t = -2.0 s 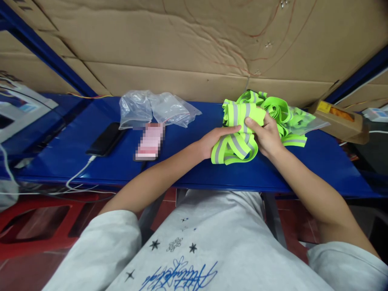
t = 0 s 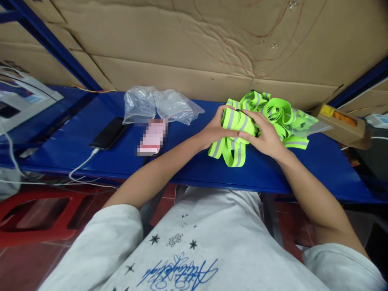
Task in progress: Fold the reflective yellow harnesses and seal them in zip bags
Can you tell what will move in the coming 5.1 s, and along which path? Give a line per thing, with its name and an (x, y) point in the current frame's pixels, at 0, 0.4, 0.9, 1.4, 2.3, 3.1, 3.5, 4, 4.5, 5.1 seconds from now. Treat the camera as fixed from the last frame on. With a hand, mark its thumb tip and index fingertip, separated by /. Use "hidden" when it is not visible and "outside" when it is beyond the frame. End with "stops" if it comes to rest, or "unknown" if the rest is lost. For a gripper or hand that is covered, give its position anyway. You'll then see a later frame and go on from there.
reflective yellow harness: (233, 133) (234, 138) (237, 142) (239, 137) (232, 123) (239, 131) (238, 128) (246, 124) (243, 132) (245, 126)
clear zip bag: (178, 106) (178, 106) (178, 106) (178, 106) (178, 106) (178, 106) (178, 106) (178, 106) (169, 104) (203, 131)
left hand: (243, 135)/(236, 111) (241, 121)/(232, 109) (240, 122)/(233, 116) (240, 121)/(246, 125) (231, 122)/(237, 112) (246, 136)/(245, 112) (243, 125)/(241, 123) (236, 115)/(234, 115) (178, 109)/(177, 113) (222, 143)/(225, 106)
right hand: (238, 137)/(240, 111) (238, 133)/(238, 122) (233, 136)/(237, 123) (238, 132)/(246, 114) (245, 126)/(240, 110) (244, 131)/(240, 115) (237, 130)/(244, 119) (243, 131)/(252, 123) (245, 132)/(250, 124) (246, 125)/(252, 118)

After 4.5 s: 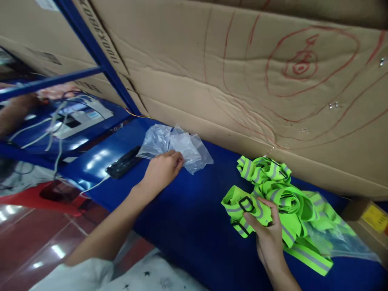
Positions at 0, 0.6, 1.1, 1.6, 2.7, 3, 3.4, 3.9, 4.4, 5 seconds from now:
reflective yellow harness: (244, 210) (248, 203) (252, 205) (252, 202) (237, 214) (236, 217) (237, 215) (238, 214) (231, 208) (212, 194)
clear zip bag: (182, 150) (204, 186) (205, 189) (202, 188) (203, 187) (206, 190) (207, 190) (208, 191) (208, 191) (216, 189)
left hand: (184, 163)/(184, 163) (217, 212)/(231, 175) (215, 215)/(230, 180) (224, 220)/(236, 179) (225, 226)/(239, 188) (226, 233)/(237, 192) (225, 220)/(237, 197) (226, 219)/(238, 196) (229, 217)/(233, 187) (243, 220)/(254, 200)
right hand: (244, 214)/(256, 200) (248, 207)/(261, 195) (252, 204)/(265, 193) (251, 205)/(264, 194) (233, 215)/(243, 199) (231, 215)/(243, 199) (230, 216)/(242, 203) (235, 210)/(250, 202) (227, 226)/(238, 198) (234, 216)/(237, 209)

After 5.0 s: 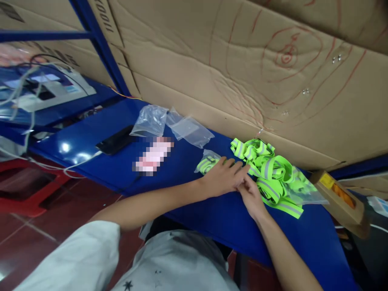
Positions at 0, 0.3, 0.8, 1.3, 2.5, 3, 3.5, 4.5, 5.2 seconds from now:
reflective yellow harness: (212, 167) (209, 171) (219, 171) (214, 185) (212, 180) (212, 178) (214, 182) (214, 185) (216, 188)
clear zip bag: (213, 166) (210, 170) (218, 171) (214, 182) (214, 177) (214, 175) (215, 179) (216, 182) (217, 185)
left hand: (239, 185)/(248, 167) (234, 205)/(256, 172) (227, 181)/(227, 163) (231, 165)/(232, 169) (228, 151)/(229, 160) (229, 156)/(229, 157) (231, 161)/(232, 161) (235, 169)/(232, 172) (236, 169)/(234, 176)
right hand: (233, 180)/(234, 177) (232, 194)/(229, 182) (226, 189)/(228, 173) (240, 181)/(237, 181) (240, 174)/(240, 178) (241, 175)/(242, 179) (241, 177)/(242, 181) (239, 175)/(240, 180) (240, 179)/(241, 184)

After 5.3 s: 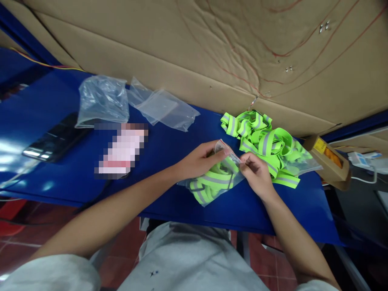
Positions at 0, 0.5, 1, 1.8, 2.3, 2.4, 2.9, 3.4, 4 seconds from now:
reflective yellow harness: (212, 179) (211, 180) (212, 183) (209, 182) (207, 169) (207, 171) (244, 137) (211, 137) (161, 108)
clear zip bag: (213, 175) (212, 177) (212, 180) (211, 178) (211, 165) (211, 168) (246, 138) (209, 137) (161, 109)
clear zip bag: (171, 110) (171, 110) (171, 110) (171, 110) (171, 110) (171, 110) (169, 110) (115, 71) (215, 145)
left hand: (232, 150)/(231, 157) (230, 147)/(233, 157) (228, 147)/(224, 158) (224, 142)/(220, 151) (218, 134)/(212, 144) (216, 137)/(212, 149) (187, 136)/(185, 122) (100, 89)/(92, 87) (179, 154)/(191, 159)
right hand: (238, 163)/(240, 167) (238, 164)/(240, 169) (233, 162)/(235, 168) (232, 161)/(233, 167) (224, 171)/(222, 155) (221, 178)/(217, 160) (255, 146)/(250, 141) (225, 134)/(226, 136) (244, 129)/(222, 137)

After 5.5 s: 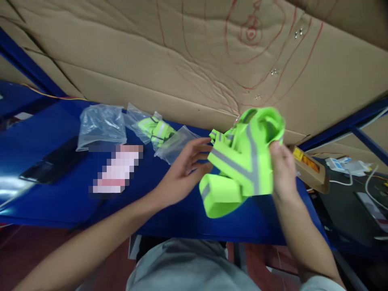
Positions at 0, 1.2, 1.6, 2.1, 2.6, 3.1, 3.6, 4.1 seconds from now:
reflective yellow harness: (246, 160) (215, 179) (209, 163) (211, 162) (217, 159) (218, 162) (217, 116) (194, 113)
left hand: (213, 165)/(212, 142) (214, 166)/(214, 166) (200, 152)/(201, 155) (205, 162)/(208, 148) (195, 157)/(193, 140) (217, 181)/(220, 169) (214, 99)/(214, 110) unknown
right hand: (263, 143)/(250, 140) (240, 164)/(236, 151) (215, 182)/(212, 166) (215, 174)/(221, 157) (249, 155)/(246, 153) (248, 156)/(244, 156) (216, 180)/(230, 143) (249, 165)/(245, 164)

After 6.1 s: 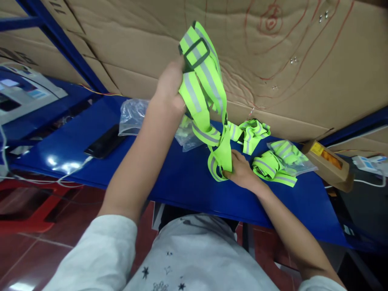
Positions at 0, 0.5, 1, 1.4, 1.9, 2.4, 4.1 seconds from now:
reflective yellow harness: (209, 105) (223, 129) (218, 101) (233, 132) (232, 135) (231, 140) (210, 143)
right hand: (225, 170)/(224, 155) (239, 122)/(235, 133) (268, 150)/(261, 146) (236, 124)/(251, 85) (246, 125)/(241, 101) (248, 127)/(234, 109) unknown

